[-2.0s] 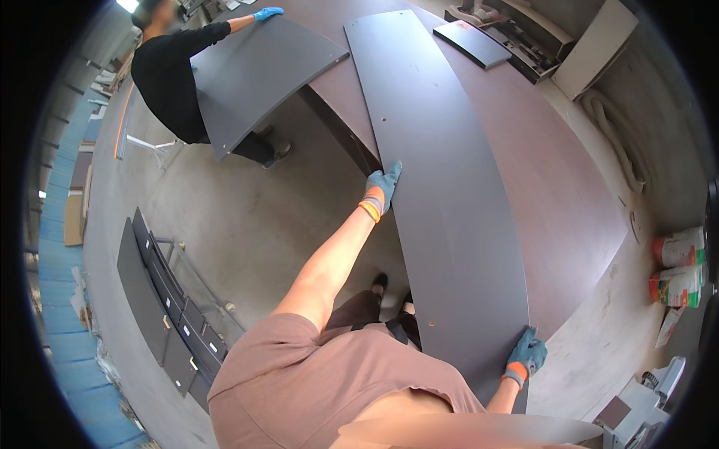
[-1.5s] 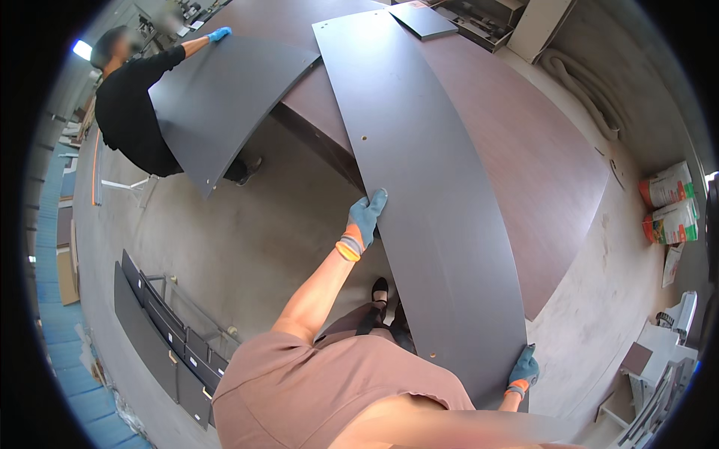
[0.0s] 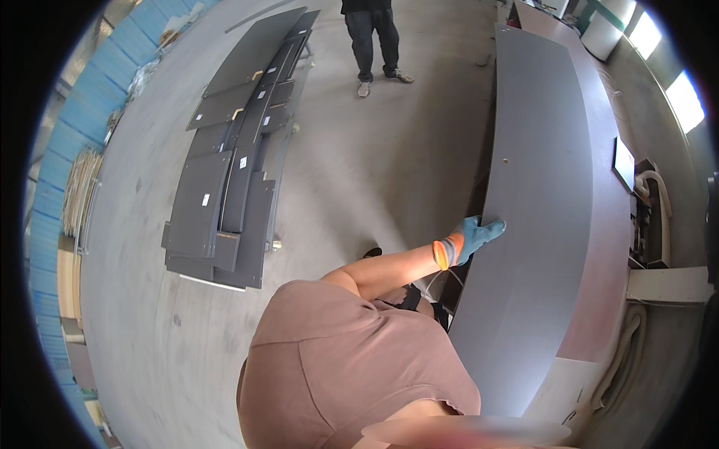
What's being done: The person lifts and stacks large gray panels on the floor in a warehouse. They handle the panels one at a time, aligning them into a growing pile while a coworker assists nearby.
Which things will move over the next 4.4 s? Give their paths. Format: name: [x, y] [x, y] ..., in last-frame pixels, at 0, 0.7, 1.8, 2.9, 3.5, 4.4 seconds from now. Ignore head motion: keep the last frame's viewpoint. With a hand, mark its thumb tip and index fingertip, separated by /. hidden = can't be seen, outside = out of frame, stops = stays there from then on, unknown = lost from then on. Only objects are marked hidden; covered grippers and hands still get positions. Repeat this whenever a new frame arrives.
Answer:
long narrow gray panel: [539, 213] [579, 234] [483, 133] [422, 111] [415, 116] [381, 82]
left hand: [505, 224]/[496, 229] [537, 261]/[530, 265] [448, 144]/[457, 150] [412, 124]/[421, 134] [391, 138]/[402, 142] [371, 124]/[376, 119]
right hand: [511, 432]/[490, 443] [498, 442]/outside [601, 302]/[597, 329] [563, 77]/[582, 87] [485, 24]/[504, 26] [377, 18]/[392, 15]

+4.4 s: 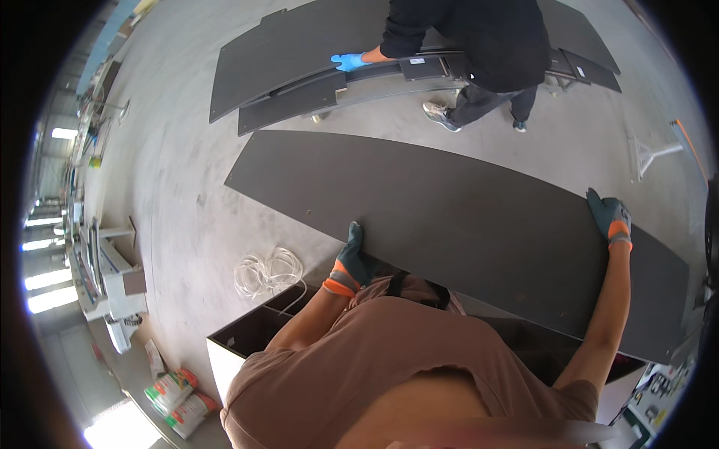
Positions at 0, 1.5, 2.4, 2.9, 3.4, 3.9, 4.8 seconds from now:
long narrow gray panel: [444, 222] [559, 174] [543, 132] [524, 125] [444, 90] [445, 87] [429, 43]
left hand: [354, 223]/[382, 223] [368, 154]/[385, 158] [363, 135]/[381, 143] [351, 130]/[369, 138] [343, 143]/[363, 151] [341, 142]/[364, 148] [360, 116]/[381, 118]
right hand: [591, 192]/[604, 217] [544, 131]/[549, 151] [533, 109]/[538, 130] [519, 105]/[525, 127] [512, 111]/[522, 131] [511, 111]/[520, 132] [538, 60]/[548, 77]

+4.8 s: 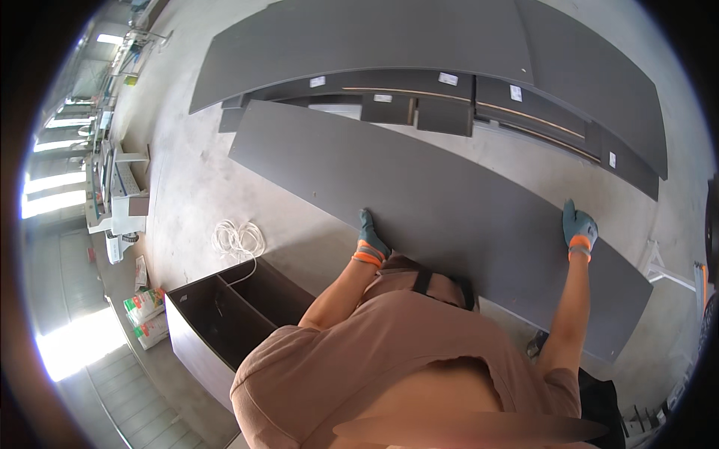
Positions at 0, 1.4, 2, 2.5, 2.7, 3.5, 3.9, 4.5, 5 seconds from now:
long narrow gray panel: [438, 202] [531, 160] [507, 146] [420, 110] [407, 109] [378, 104] stops
large wide gray panel: [365, 39] [365, 39] [365, 39] [365, 39] [363, 30] [392, 22] [342, 23] [317, 21] [327, 14]
left hand: [362, 208]/[384, 208] [427, 152]/[439, 156] [441, 140]/[454, 146] [350, 126]/[356, 135] [340, 101]/[353, 113] [347, 104]/[362, 111] [350, 107]/[366, 111] [320, 98]/[333, 102] [313, 94]/[323, 99]
right hand: [570, 201]/[572, 217] [595, 199]/[595, 209] [592, 190]/[593, 201] [519, 117]/[526, 121] [505, 101]/[510, 118] [511, 112]/[504, 125] [457, 101]/[461, 117] [423, 78]/[440, 103] [418, 75]/[436, 94]

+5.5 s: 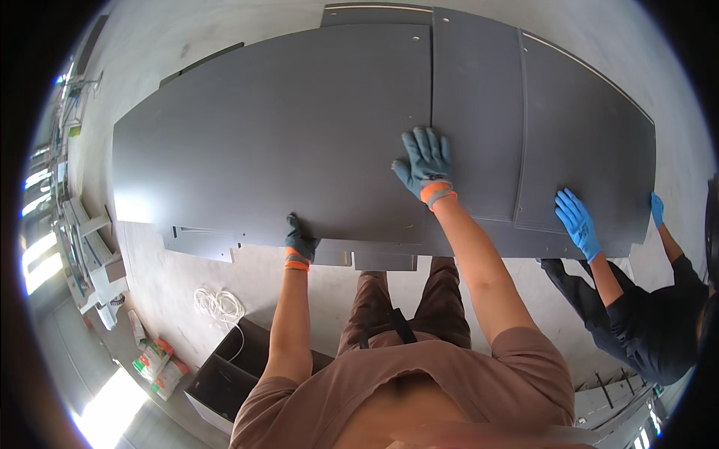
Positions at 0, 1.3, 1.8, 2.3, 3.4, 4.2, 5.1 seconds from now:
large wide gray panel: [286, 140] [249, 158] [203, 154] [200, 152] [170, 228] [197, 326] [173, 329]
left hand: [289, 216]/[300, 212] [256, 237]/[269, 233] [188, 211]/[199, 206] [183, 226]/[192, 226] [151, 242]/[164, 233] [152, 211]/[166, 210] [179, 218]/[192, 229]
right hand: [397, 165]/[408, 136] [368, 191]/[374, 168] [276, 144]/[285, 130] [248, 79]/[262, 63] [189, 140]/[213, 160] [195, 375]/[229, 383] [175, 413]/[195, 422]

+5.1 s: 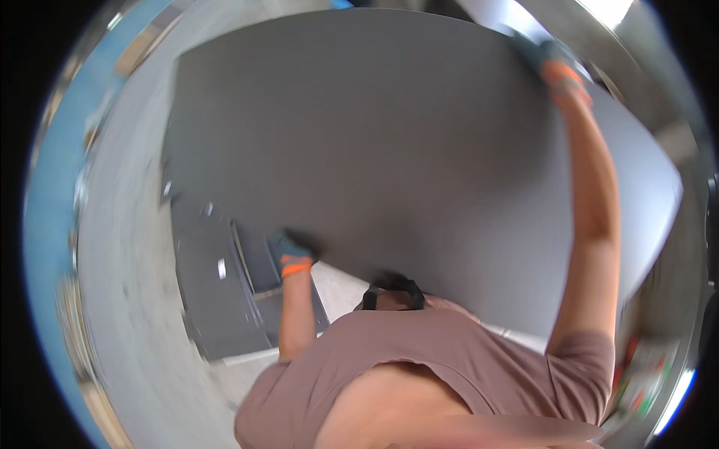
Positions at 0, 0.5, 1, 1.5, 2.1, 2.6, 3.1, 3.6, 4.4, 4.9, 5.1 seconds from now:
large wide gray panel: [410, 157] [479, 164] [570, 175] [577, 181] [576, 180] [563, 137] [528, 70] stops
gray panel with a light groove: [211, 76] [211, 76] [211, 76] [211, 76] [211, 76] [211, 76] [211, 76] [211, 76] [201, 80] [209, 93] [204, 97]
left hand: [284, 215]/[301, 204] [365, 173]/[387, 175] [493, 145]/[495, 152] [529, 159]/[523, 168] [537, 156]/[522, 170] [481, 152]/[470, 165] [299, 191]/[305, 196] [225, 174]/[233, 180] [217, 170]/[224, 177] [220, 136]/[231, 139] [218, 146]/[231, 150]
right hand: [484, 25]/[513, 38] [631, 154]/[635, 178] [647, 255]/[640, 274] [623, 300]/[615, 317] [626, 284]/[622, 301] [566, 176]/[582, 172] [510, 119]/[519, 121] [279, 80]/[282, 79] [231, 82]/[236, 86] [254, 107]/[257, 114] [257, 67]/[257, 75]

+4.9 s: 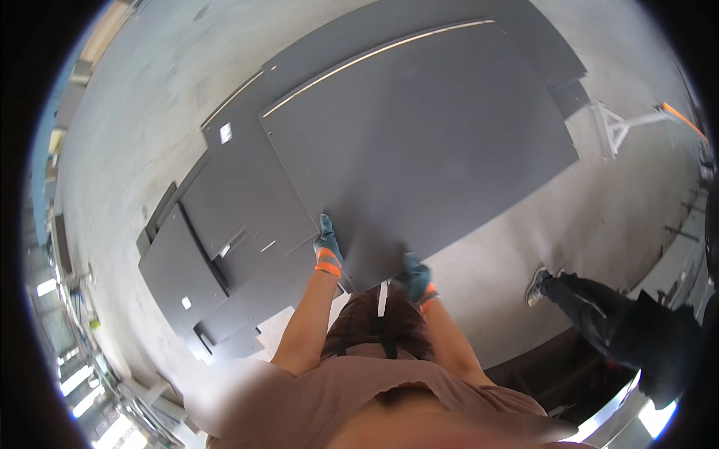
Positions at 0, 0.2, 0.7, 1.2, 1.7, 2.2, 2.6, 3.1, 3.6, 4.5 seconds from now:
gray panel with a light groove: [421, 140] [385, 169] [258, 253] [185, 285] [180, 271] [183, 262] [193, 259] [169, 262] [171, 268] [193, 260]
left hand: [327, 210]/[339, 215] [298, 233]/[310, 245] [226, 298]/[239, 308] [178, 328]/[189, 335] [161, 313]/[173, 320] [164, 310]/[172, 319] [176, 326]/[187, 329] [188, 295]/[178, 286] [249, 287]/[242, 274] [163, 310]/[171, 319]
right hand: [406, 252]/[399, 250] [515, 208]/[500, 197] [414, 254]/[405, 243] [264, 313]/[261, 303] [234, 310]/[235, 305] [253, 289]/[253, 284] [277, 274]/[276, 271] [274, 286]/[278, 287] [241, 310]/[245, 306] [253, 260]/[264, 269]

